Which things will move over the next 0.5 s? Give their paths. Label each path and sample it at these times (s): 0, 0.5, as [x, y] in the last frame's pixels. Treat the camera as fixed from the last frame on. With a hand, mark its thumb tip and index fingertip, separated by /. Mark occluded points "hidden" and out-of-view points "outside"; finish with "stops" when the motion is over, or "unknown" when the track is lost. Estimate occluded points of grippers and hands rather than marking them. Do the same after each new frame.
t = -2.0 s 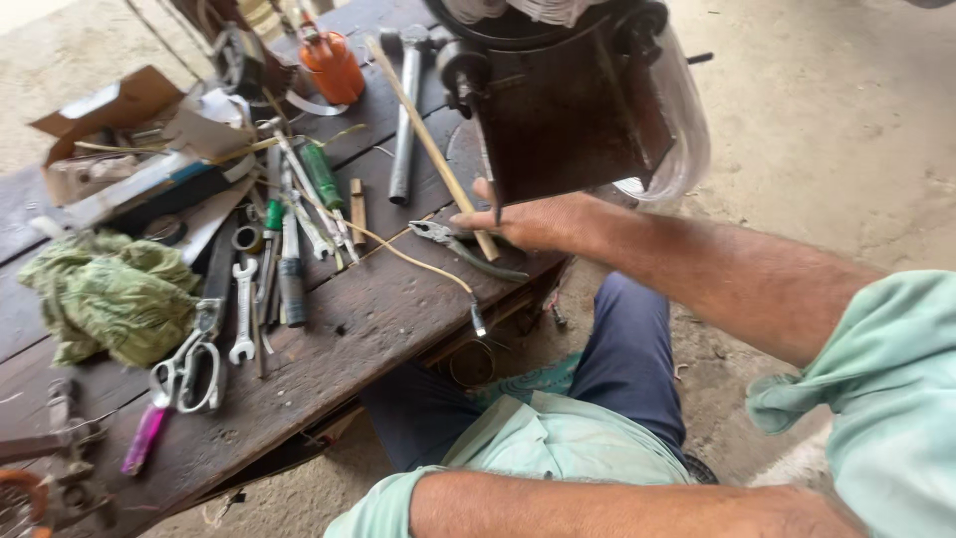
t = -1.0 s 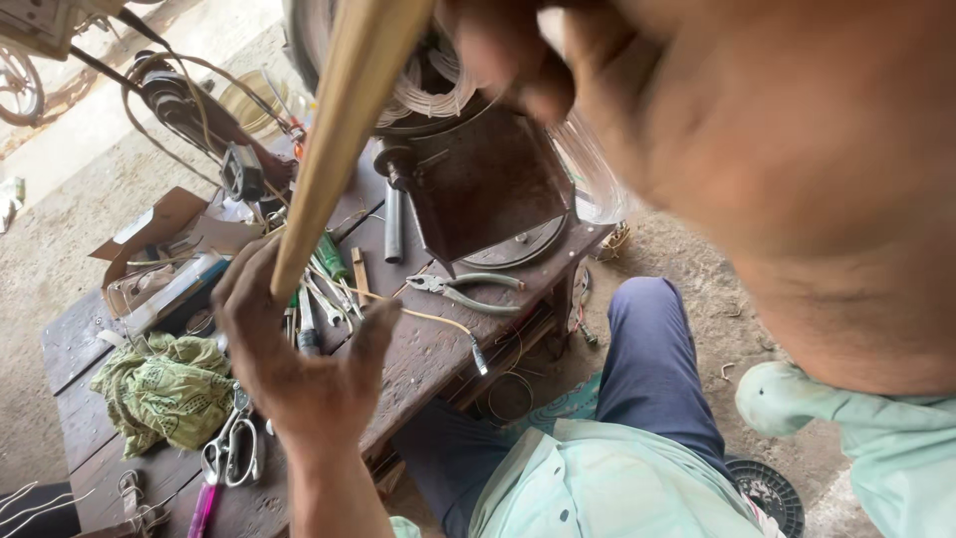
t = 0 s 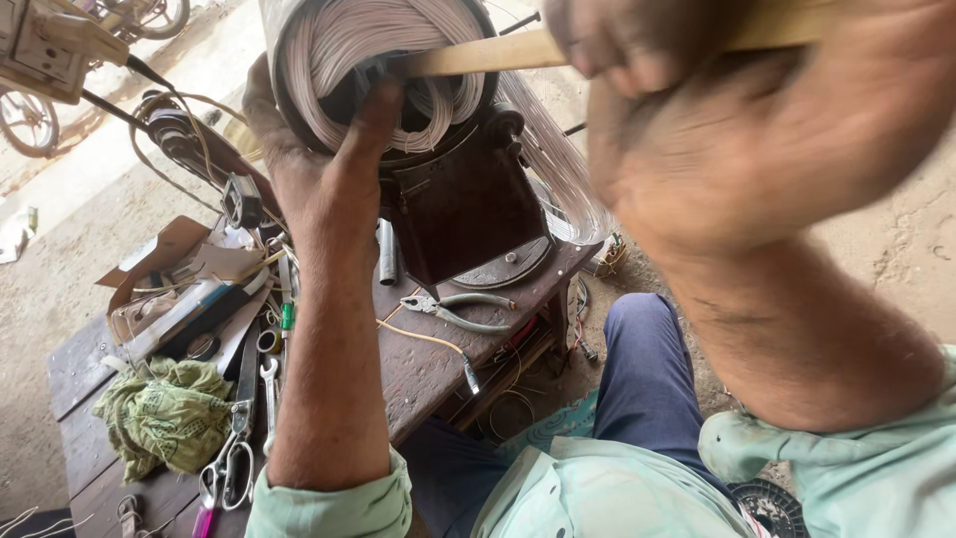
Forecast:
long flat wooden stick: [627, 40] [704, 114]
left hand: [384, 107]/[271, 52] [375, 118]/[304, 56]
right hand: outside/[678, 43] [566, 33]/[508, 76]

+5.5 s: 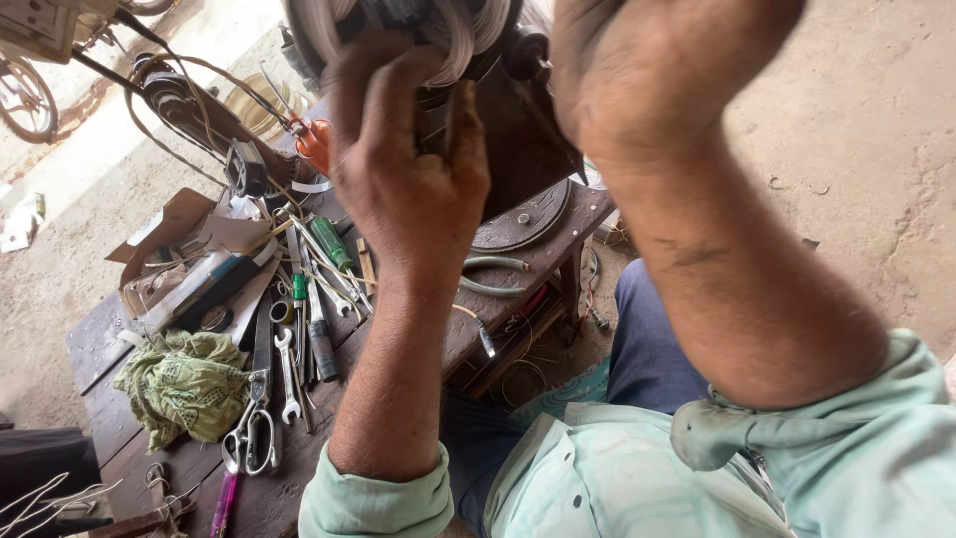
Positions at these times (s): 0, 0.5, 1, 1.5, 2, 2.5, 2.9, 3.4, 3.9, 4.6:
long flat wooden stick: hidden outside outside [706, 16] [728, 10] outside outside outside outside [851, 85]
motor stator with wire coils: [411, 27] [379, 18] [367, 5] [367, 12] [366, 17] [366, 13] [374, 9] [383, 21] outside [393, 1]
left hand: [464, 87]/[436, 64] [398, 98]/[319, 36] [376, 87]/[349, 56] [390, 90]/[357, 53] [393, 102]/[364, 53] [382, 99]/[357, 44] [377, 96]/[372, 50] [375, 91]/[378, 51] [381, 82]/[383, 69] [393, 103]/[380, 67]

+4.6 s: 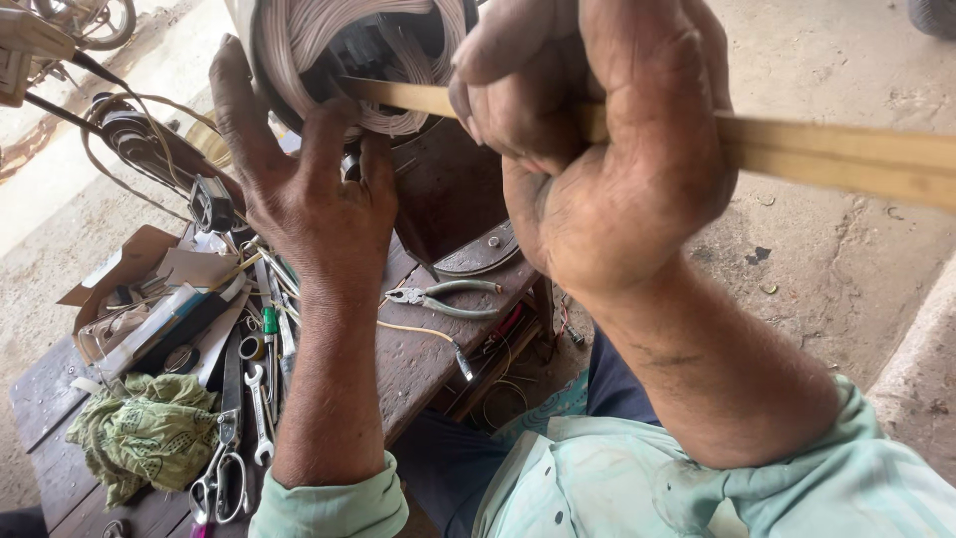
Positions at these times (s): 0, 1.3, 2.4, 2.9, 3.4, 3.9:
long flat wooden stick: [732, 142] [708, 232] [696, 129] [606, 104] [834, 261] [857, 96]
motor stator with wire coils: [358, 52] [354, 57] [349, 47] [346, 56] [343, 39] [343, 30]
left hand: [361, 143]/[348, 111] [352, 136]/[337, 118] [354, 138]/[337, 107] [354, 144]/[337, 109] [354, 130]/[329, 92] [355, 90]/[196, 16]
right hand: [668, 11]/[527, 12] [648, 90]/[549, 143] [770, 100]/[660, 81] [548, 38]/[481, 61] [776, 124]/[641, 200] outside/[685, 65]

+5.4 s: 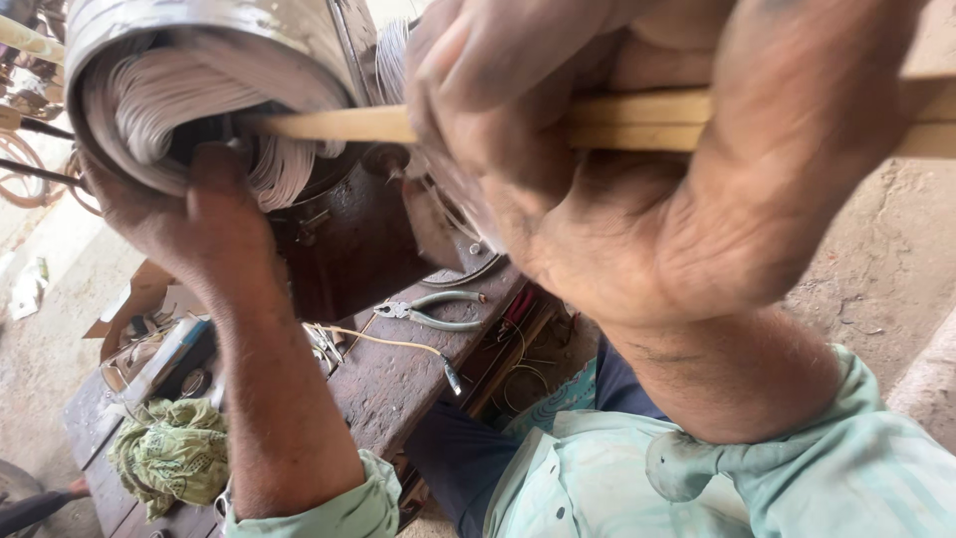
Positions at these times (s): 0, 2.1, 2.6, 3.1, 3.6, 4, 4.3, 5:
long flat wooden stick: [642, 121] [450, 44] [465, 181] [410, 41] [528, 92] [656, 60] [666, 29] [642, 49]
motor stator with wire coils: [221, 97] [282, 105] [271, 111] [267, 105] [286, 89] [274, 82] [272, 80] [260, 87]
left hand: [217, 157]/[85, 108] [299, 176]/[143, 113] [275, 180]/[95, 94] [295, 197]/[130, 133] [330, 166]/[308, 156] [313, 179]/[306, 169] [302, 176]/[298, 161] [319, 190]/[290, 162]
right hand: [845, 37]/[612, 114] outside/[276, 49] [147, 59]/[245, 162] outside [560, 13]/[482, 76] [505, 28]/[454, 88] [501, 7]/[451, 83] outside/[616, 104]

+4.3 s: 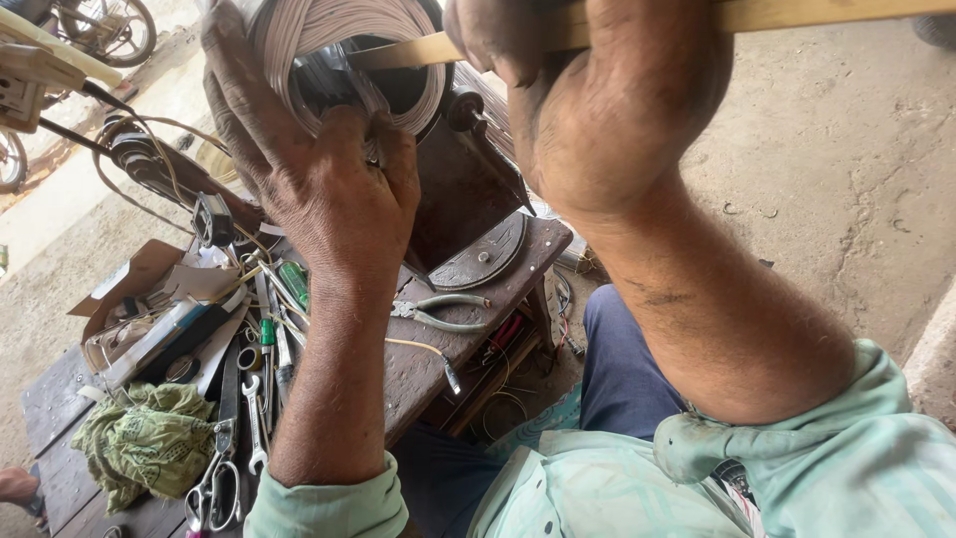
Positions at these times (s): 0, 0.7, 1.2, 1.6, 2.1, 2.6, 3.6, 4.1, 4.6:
long flat wooden stick: [724, 15] [702, 32] [740, 36] [646, 7] outside [638, 7] [670, 125] [609, 35] [548, 15]
left hand: [360, 149]/[358, 135] [373, 164]/[352, 134] [339, 133]/[337, 132] [350, 146]/[348, 149] [369, 160]/[352, 145] [362, 151]/[355, 145] [368, 151]/[358, 150] [357, 155]/[351, 150] [370, 162]/[355, 153]
right hand: outside/[538, 55] outside/[674, 77] outside outside outside outside/[432, 1] [579, 38]/[475, 84] [486, 10]/[426, 23] outside/[382, 14]

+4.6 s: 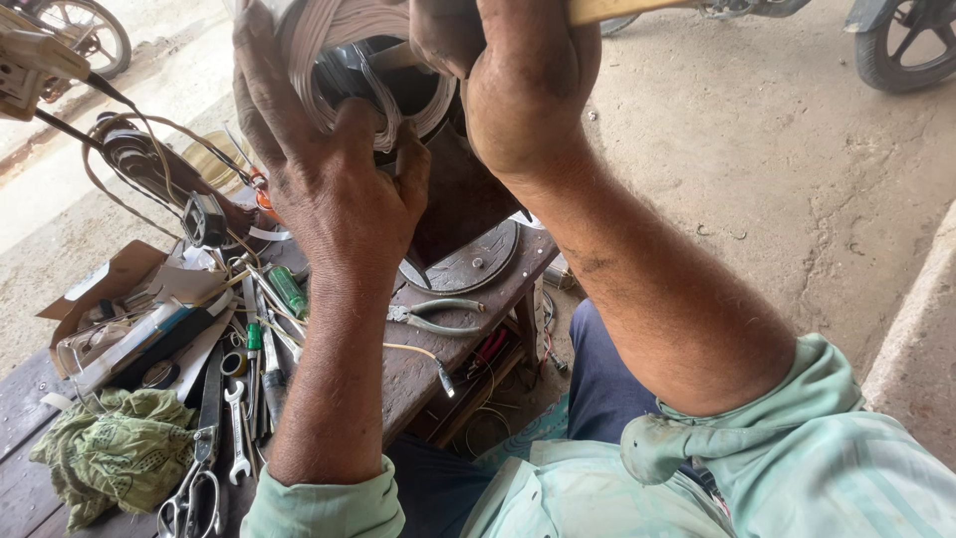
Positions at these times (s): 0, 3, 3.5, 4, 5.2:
motor stator with wire coils: [366, 60] hidden hidden hidden [415, 11]
left hand: [382, 158]/[368, 149] [326, 156]/[290, 115] [307, 149]/[276, 115] [271, 137]/[231, 119] [360, 135]/[339, 135]

